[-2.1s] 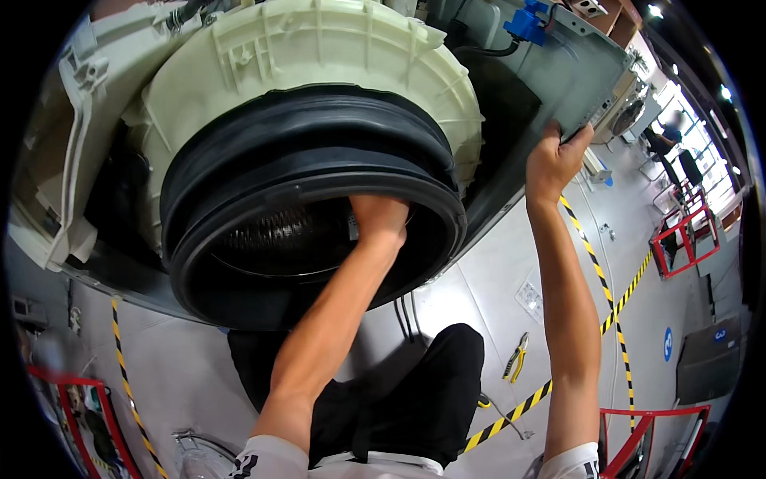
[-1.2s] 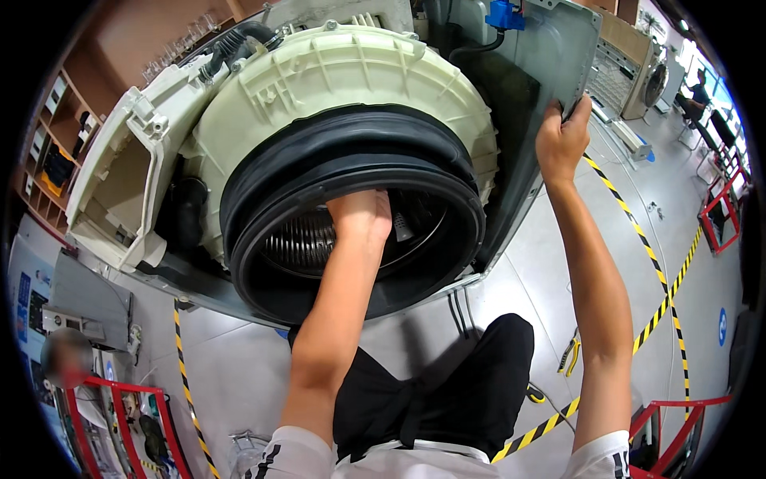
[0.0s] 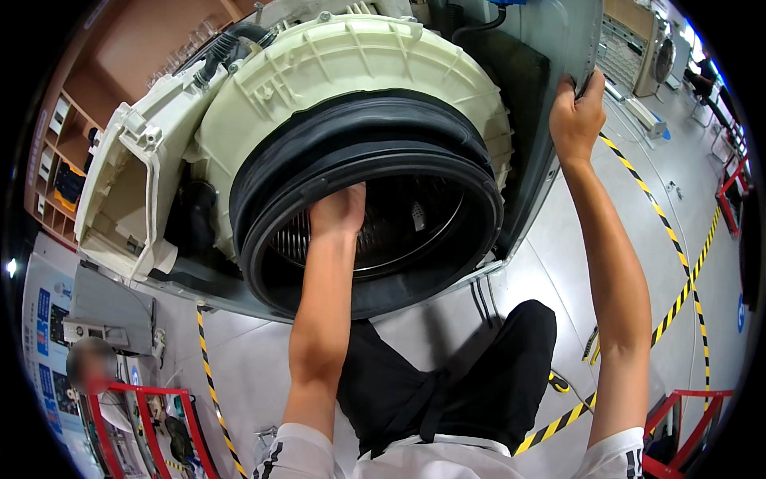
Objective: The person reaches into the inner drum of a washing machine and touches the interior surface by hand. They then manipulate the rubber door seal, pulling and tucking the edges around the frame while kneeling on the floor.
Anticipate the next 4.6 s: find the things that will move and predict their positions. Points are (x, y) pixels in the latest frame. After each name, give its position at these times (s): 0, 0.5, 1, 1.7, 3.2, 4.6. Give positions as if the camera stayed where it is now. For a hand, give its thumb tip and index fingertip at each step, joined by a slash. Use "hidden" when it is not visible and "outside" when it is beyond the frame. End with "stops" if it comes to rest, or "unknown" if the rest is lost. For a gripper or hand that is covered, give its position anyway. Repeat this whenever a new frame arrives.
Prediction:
black rubber door seal: (366, 204) (365, 195) (393, 213) (396, 194) (368, 211) (342, 206)
left hand: (317, 150)/(332, 132) (339, 153)/(330, 133) (408, 141)/(393, 117) (447, 128)/(440, 104) (382, 140)/(368, 116) (363, 133)/(351, 130)
right hand: (568, 78)/(580, 64) (574, 64)/(590, 55) (583, 64)/(597, 44) (590, 64)/(608, 44) (581, 66)/(606, 42) (582, 74)/(595, 54)

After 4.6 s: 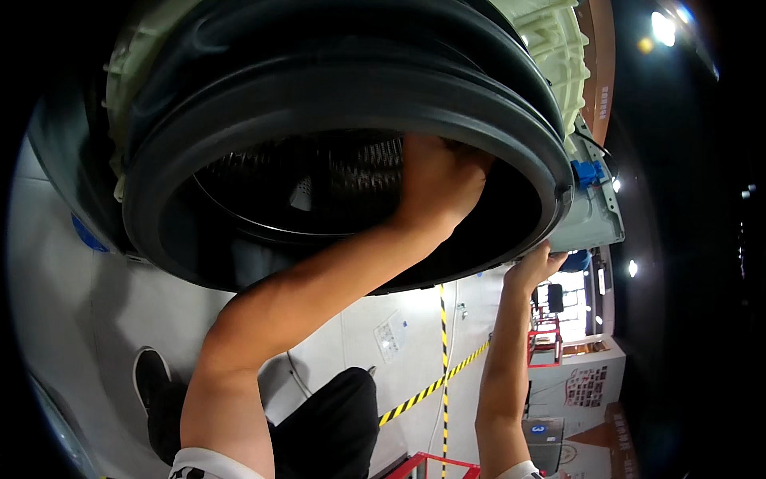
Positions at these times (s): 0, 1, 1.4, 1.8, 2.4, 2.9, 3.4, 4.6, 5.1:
black rubber door seal: (345, 138) (360, 152) (359, 152) (346, 150) (349, 146) (347, 149) (349, 160) (356, 166) (347, 152)
left hand: (498, 141)/(500, 128) (490, 153)/(509, 145) (494, 144)/(493, 140) (498, 135)/(495, 126) (455, 124)/(444, 111) (492, 116)/(484, 94) (488, 100)/(486, 76) (491, 102)/(487, 70) (500, 103)/(504, 75)

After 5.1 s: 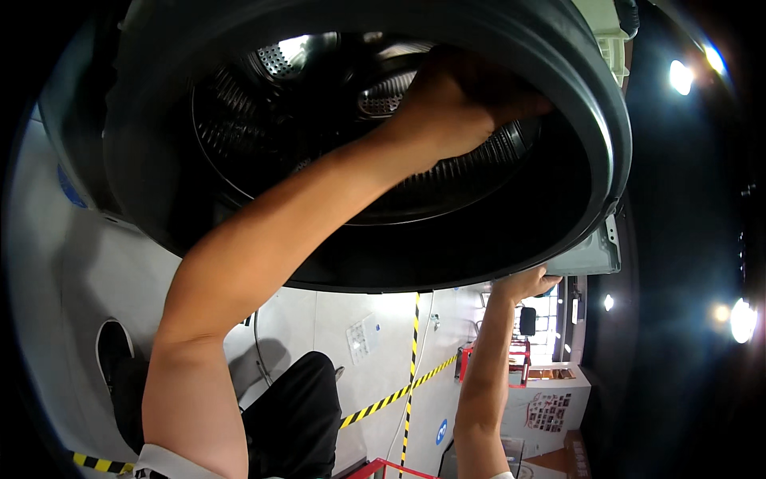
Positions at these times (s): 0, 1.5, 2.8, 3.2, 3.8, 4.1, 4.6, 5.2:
black rubber door seal: (365, 132) (381, 116) (395, 132) (346, 135) (334, 116) (368, 96) (349, 88) (344, 46)
left hand: (537, 113)/(547, 86) (507, 107)/(504, 96) outside outside unknown
right hand: (541, 258)/(557, 260) (540, 258)/(552, 258) (533, 256)/(539, 255) unknown

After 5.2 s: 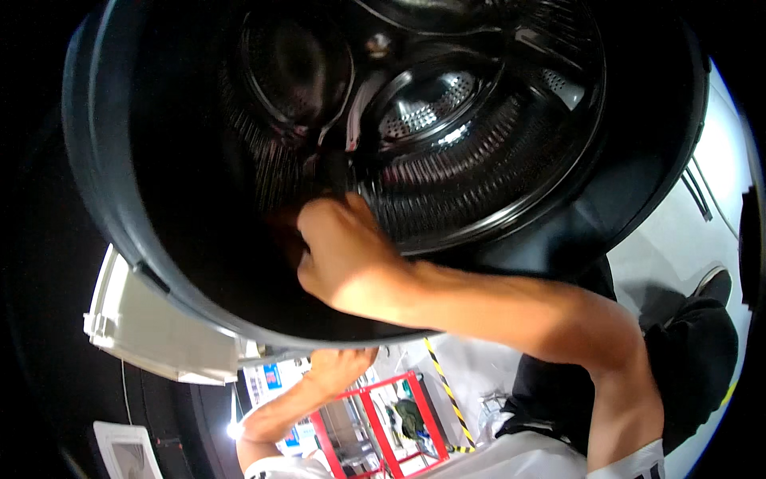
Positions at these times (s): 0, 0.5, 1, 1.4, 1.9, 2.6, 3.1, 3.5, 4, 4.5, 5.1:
black rubber door seal: (377, 150) (398, 132) (397, 127) (404, 123) (407, 122) (395, 125) (398, 132) (420, 126) (418, 128) (430, 127) (434, 133)
right hand: (308, 245)/(300, 230) (252, 221)/(256, 180) (229, 177)/(241, 157) (219, 118)/(231, 93) (223, 90)/(237, 54) (240, 30)/(245, 19) (222, 101)/(221, 95) (231, 157)/(241, 129) (230, 184)/(247, 149) (249, 202)/(249, 170) (266, 223)/(269, 193)

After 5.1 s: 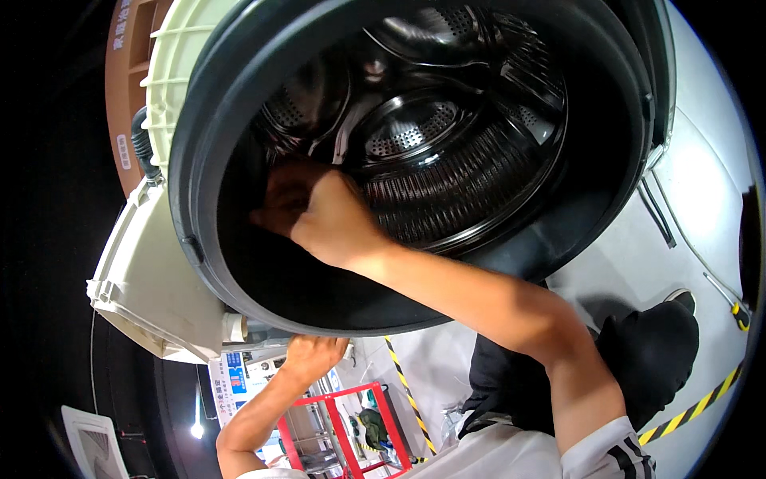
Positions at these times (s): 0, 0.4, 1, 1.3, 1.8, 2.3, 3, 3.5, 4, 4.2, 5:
black rubber door seal: (413, 153) (414, 153) (413, 143) (235, 182) (263, 152) (225, 157) (181, 158) (185, 164) (180, 164) (173, 159) (185, 149)
left hand: (336, 337)/(342, 322) (338, 334)/(344, 319) (354, 337)/(348, 337) (359, 334)/(356, 335) (378, 339)/(376, 327) (257, 273)/(287, 281) (265, 205)/(279, 209) (251, 208)/(265, 214) (254, 203)/(263, 218) (239, 204)/(243, 221) (244, 188)/(248, 196)
right hand: (261, 217)/(266, 191) (263, 213)/(269, 197) (351, 270)/(340, 253) (258, 426)/(221, 314) outside (250, 9)/(280, 43) (271, 50)/(268, 95) (261, 79)/(266, 129) (258, 73)/(246, 117) (248, 66)/(236, 114) (234, 109)/(236, 159)

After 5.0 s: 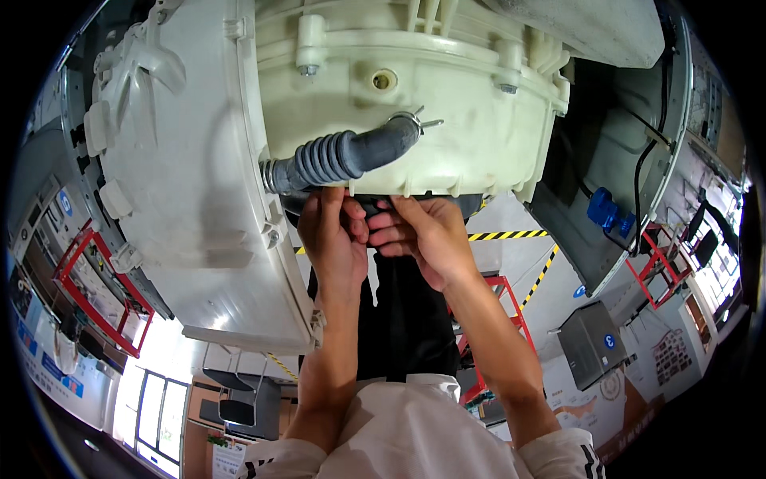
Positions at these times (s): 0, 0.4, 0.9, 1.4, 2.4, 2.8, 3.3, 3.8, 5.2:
black rubber door seal: (381, 212) (379, 214) (383, 203) (386, 222) (424, 217) (427, 214) (426, 211) (447, 206) (451, 208)
left hand: (331, 181)/(342, 194) (353, 186)/(371, 205) (352, 180)/(369, 196) (355, 182)/(374, 189) (398, 183)/(393, 194) (393, 179)/(396, 189) (396, 175)/(395, 177) (434, 180)/(428, 185) (448, 181)/(451, 173)
right hand: (402, 191)/(385, 211) (403, 193)/(389, 206) (411, 184)/(395, 199) (410, 199)/(399, 204) (461, 176)/(449, 194) (460, 182)/(454, 193) (460, 184)/(442, 194) (487, 174)/(471, 187) (480, 166)/(465, 178)

